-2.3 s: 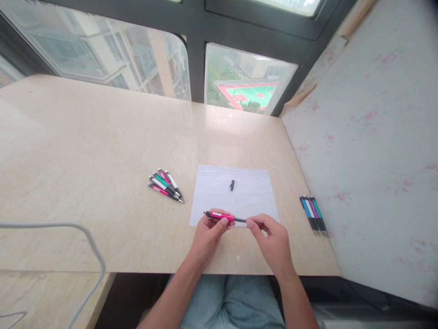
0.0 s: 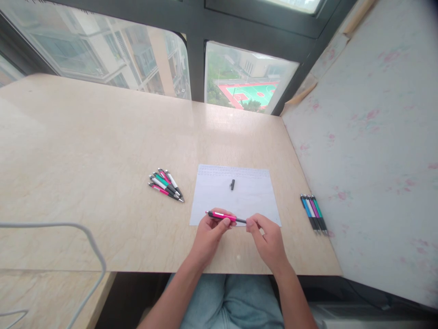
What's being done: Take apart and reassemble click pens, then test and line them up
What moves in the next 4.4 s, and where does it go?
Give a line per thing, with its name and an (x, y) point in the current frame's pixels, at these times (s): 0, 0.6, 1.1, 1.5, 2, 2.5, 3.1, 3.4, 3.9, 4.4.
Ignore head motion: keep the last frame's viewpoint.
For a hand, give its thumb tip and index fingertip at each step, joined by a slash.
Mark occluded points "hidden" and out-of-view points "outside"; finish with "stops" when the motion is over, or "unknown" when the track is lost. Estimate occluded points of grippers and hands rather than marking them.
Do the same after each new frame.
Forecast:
pink click pen: (223, 217) (223, 217) (222, 215) (223, 217) (217, 210) (217, 211) (218, 212) (219, 212) (220, 212) (222, 214)
black pen grip sleeve: (233, 184) (233, 184) (233, 184) (233, 184) (233, 184) (239, 186) (262, 223) (258, 222) (259, 221) (244, 219)
left hand: (230, 220)/(230, 218) (230, 220)/(231, 218) (229, 218)/(230, 216) (229, 220)/(230, 217) (223, 214)/(222, 209) (223, 215)/(222, 211) (225, 214)/(223, 211) (225, 215)/(224, 211) (226, 216)/(224, 211) (228, 218)/(227, 214)
right hand: (250, 220)/(249, 233) (250, 219)/(248, 230) (248, 220)/(245, 225) (247, 219)/(249, 237) (241, 197)/(242, 192) (242, 192)/(238, 181) (268, 226)/(263, 223) (265, 226)/(259, 222) (264, 227)/(258, 223) (248, 224)/(244, 222)

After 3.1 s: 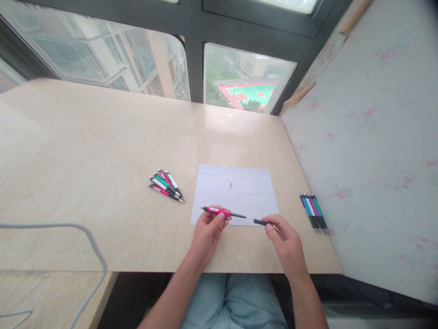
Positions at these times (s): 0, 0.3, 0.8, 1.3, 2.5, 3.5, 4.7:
black pen grip sleeve: (261, 222) (258, 221) (259, 220) (244, 218) (237, 214) (247, 220) (243, 219)
silver pen tip cone: (231, 186) (231, 186) (231, 186) (231, 186) (250, 217) stops
left hand: (224, 214)/(223, 210) (225, 214)/(223, 211) (225, 215)/(223, 211) (228, 217)/(227, 213) (224, 214)/(223, 210) (231, 218)/(231, 215) (228, 217)/(228, 214)
right hand: (268, 225)/(263, 222) (264, 224)/(258, 221) (263, 225)/(257, 222) (248, 223)/(243, 221) (252, 219)/(251, 216) (254, 216)/(249, 224) (252, 219)/(250, 226)

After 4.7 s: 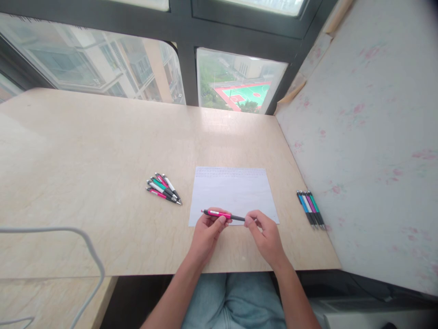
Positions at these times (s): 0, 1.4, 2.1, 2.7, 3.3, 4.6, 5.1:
pink click pen: (220, 215) (219, 214) (224, 216) (239, 223) (270, 198) stops
left hand: (225, 217)/(225, 214) (224, 216)/(224, 212) (230, 220)/(229, 212) (242, 232)/(240, 217) (230, 219)/(234, 217) stops
right hand: (249, 218)/(247, 226) (247, 217)/(241, 221) (239, 223)/(237, 211) (241, 221)/(240, 207) (275, 195)/(283, 190) (277, 197)/(286, 192) (277, 197)/(286, 191)

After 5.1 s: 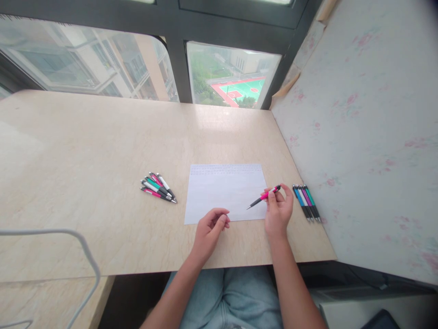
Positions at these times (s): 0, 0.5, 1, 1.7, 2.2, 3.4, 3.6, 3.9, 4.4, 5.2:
pink click pen: (267, 195) (276, 197) (290, 189) (277, 173) (277, 173) (277, 173) (289, 174) (292, 182) (286, 194) (257, 198)
right hand: (271, 192)/(281, 186) (275, 192)/(271, 188) (283, 176)/(267, 177) (262, 167)/(265, 177) (263, 167)/(265, 177) (264, 167)/(267, 177) (273, 164)/(271, 174) (280, 171)/(275, 172) (279, 189)/(280, 179) (251, 197)/(259, 183)

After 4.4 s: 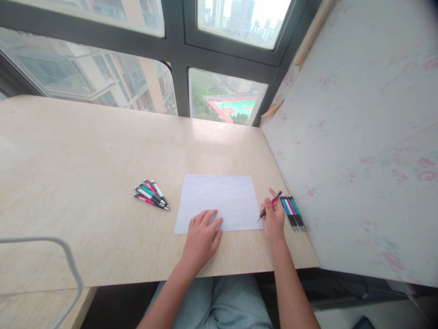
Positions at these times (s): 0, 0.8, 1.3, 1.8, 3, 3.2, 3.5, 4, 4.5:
pink click pen: (273, 203) (248, 205) (249, 204) (252, 204) (252, 203) (253, 203) (251, 203) (249, 200) (262, 202)
right hand: (267, 198)/(268, 189) (242, 204)/(249, 192) (243, 203)/(253, 191) (249, 204)/(255, 193) (252, 201)/(254, 195) (252, 202)/(258, 194) (250, 202)/(257, 193) (249, 203)/(259, 192) (260, 204)/(269, 194)

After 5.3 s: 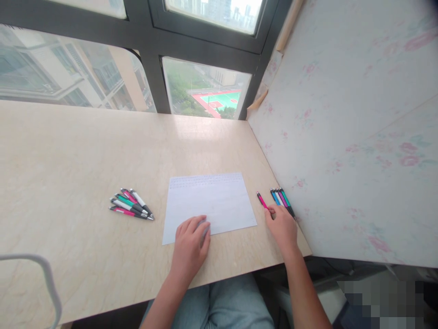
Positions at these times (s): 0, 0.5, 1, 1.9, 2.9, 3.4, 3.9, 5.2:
pink click pen: (264, 204) (273, 200) (273, 200) (274, 200) (274, 205) stops
green click pen: (127, 202) (127, 202) (127, 202) (127, 202) (127, 202) (127, 202) (131, 208) (203, 237)
left hand: (207, 232)/(211, 226) (207, 232)/(210, 227) (207, 231)/(210, 226) (207, 233)/(211, 227) (176, 237)/(181, 230) (175, 245)/(184, 233) (177, 239)/(183, 229) (214, 237)/(215, 231)
right hand: (267, 211)/(267, 211) (277, 207)/(277, 209) (277, 208)/(278, 211) (278, 209)/(279, 210) (229, 216)/(227, 211) (135, 217)/(144, 212) (159, 212)/(157, 216) (231, 224)/(229, 243)

